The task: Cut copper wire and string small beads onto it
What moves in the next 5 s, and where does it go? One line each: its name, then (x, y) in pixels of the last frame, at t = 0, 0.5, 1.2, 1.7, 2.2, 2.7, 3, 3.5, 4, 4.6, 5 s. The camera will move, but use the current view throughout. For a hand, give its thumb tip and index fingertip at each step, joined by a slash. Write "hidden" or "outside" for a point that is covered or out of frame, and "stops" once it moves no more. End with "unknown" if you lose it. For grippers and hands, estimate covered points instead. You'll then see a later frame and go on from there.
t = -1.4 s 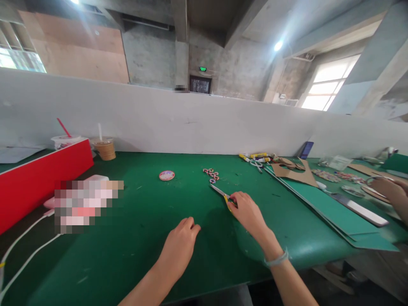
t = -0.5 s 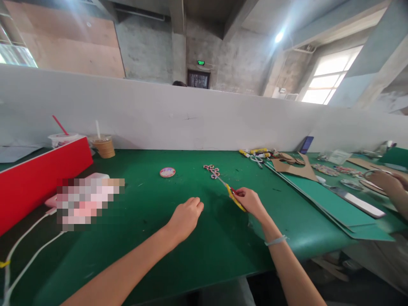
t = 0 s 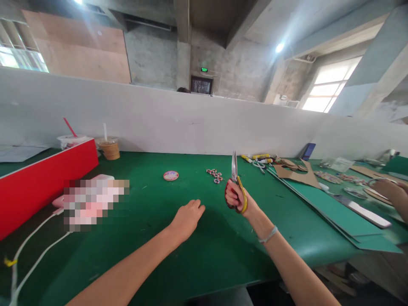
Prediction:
scissors with red and yellow handles: (237, 184) (224, 187) (215, 185) (218, 184) (221, 185) stops
thin copper wire: hidden hidden hidden hidden hidden hidden hidden hidden hidden (223, 222) (204, 207)
left hand: (195, 211)/(200, 215) (196, 209)/(199, 213) (197, 211)/(201, 215) (196, 211)/(199, 216) (192, 210)/(194, 215) (181, 199)/(181, 204) (164, 200)/(163, 206) (146, 205)/(144, 209) (134, 210)/(131, 215) (212, 205)/(213, 205) (190, 188)/(196, 201)
right hand: (228, 181)/(231, 191) (216, 184)/(220, 193) (206, 186)/(214, 193) (209, 184)/(216, 191) (212, 184)/(217, 191) stops

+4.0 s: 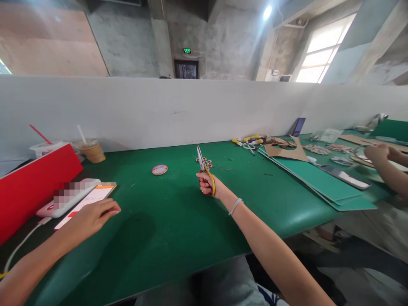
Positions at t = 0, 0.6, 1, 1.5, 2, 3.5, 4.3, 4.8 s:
scissors with red and yellow handles: (207, 173) (205, 173) (206, 172) (208, 172) (223, 170) (219, 179) (215, 178) (188, 186)
thin copper wire: hidden (210, 209) (190, 197) hidden hidden hidden hidden (174, 194)
left hand: (120, 211)/(118, 215) (198, 195)/(200, 194) (173, 181)/(180, 193) (172, 184)/(166, 201) (162, 182)/(156, 198) (170, 192)/(162, 208) stops
right hand: (197, 175)/(204, 180) (196, 174)/(204, 180) (197, 174)/(204, 180) (199, 174)/(205, 180) (214, 172)/(220, 178) (210, 180)/(216, 187) (207, 176)/(212, 186) (178, 190)/(188, 196)

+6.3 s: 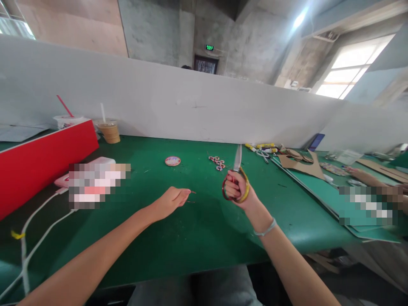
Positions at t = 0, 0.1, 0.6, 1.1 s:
scissors with red and yellow handles: (237, 176) (224, 174) (210, 180) (230, 181)
right hand: (227, 172)/(232, 182) (214, 171)/(219, 180) (200, 182)/(208, 189) (219, 181)/(226, 188)

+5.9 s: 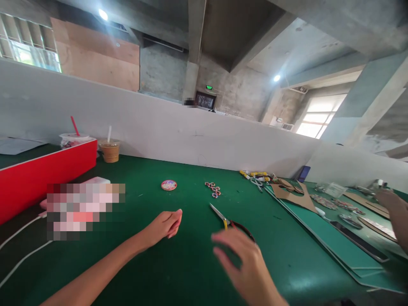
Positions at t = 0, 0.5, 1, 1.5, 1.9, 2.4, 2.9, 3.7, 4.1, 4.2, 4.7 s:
left hand: (182, 209)/(172, 229) (177, 201)/(178, 212) (163, 191)/(166, 192) (151, 187)/(155, 187) (139, 184)/(144, 183) (139, 186)/(145, 185) (162, 193)/(165, 185) (188, 219)/(195, 212) (185, 222)/(187, 224) (185, 222)/(188, 223) (179, 223)/(183, 231)
right hand: (217, 247)/(210, 232) (192, 230)/(191, 234) (191, 231)/(189, 236) (193, 229)/(192, 235) (204, 217)/(204, 223) (209, 214)/(208, 219) (209, 216)/(206, 219) (203, 221)/(200, 221) (205, 218)/(200, 217) (205, 217)/(200, 217) (210, 218)/(206, 217)

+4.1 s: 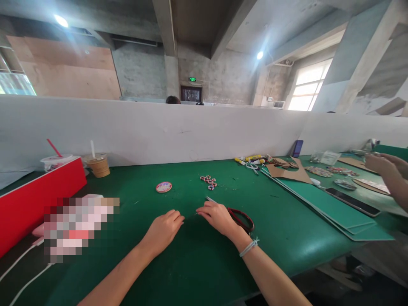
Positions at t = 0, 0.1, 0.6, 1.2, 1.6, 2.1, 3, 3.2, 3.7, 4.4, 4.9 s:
scissors with red and yellow handles: (233, 214) (233, 214) (233, 214) (230, 213) (225, 190) (189, 202) (213, 194) (223, 190) (198, 203) (221, 193) (196, 204)
left hand: (181, 221)/(184, 222) (181, 221)/(185, 221) (176, 223)/(181, 229) (176, 223)/(180, 230) (175, 227)/(179, 233) (177, 226)/(182, 230) (178, 226)/(180, 232) (178, 226)/(182, 231) (178, 226)/(182, 231) (176, 228)/(179, 235) (184, 231)/(185, 233)
right hand: (200, 213)/(197, 213) (200, 212)/(196, 213) (205, 212)/(202, 211) (240, 220)/(235, 214) (217, 197)/(221, 194) (179, 205)/(182, 201) (205, 200)/(204, 190) (212, 194)/(211, 184) (193, 211)/(190, 197) (212, 198)/(211, 187) (188, 213)/(185, 199)

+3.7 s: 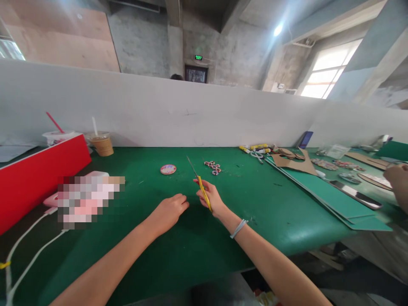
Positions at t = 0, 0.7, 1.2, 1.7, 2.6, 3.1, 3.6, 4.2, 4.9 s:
scissors with red and yellow handles: (201, 186) (225, 177) (200, 187) (227, 186) (205, 185) (227, 179) (199, 184) (198, 189) (247, 195)
right hand: (197, 192)/(194, 179) (217, 181)/(216, 171) (192, 194)/(189, 181) (219, 191)/(217, 180) (201, 191)/(199, 180) (217, 182)/(215, 174) (193, 191)/(191, 182) (201, 192)/(198, 186) (247, 186)/(241, 174)

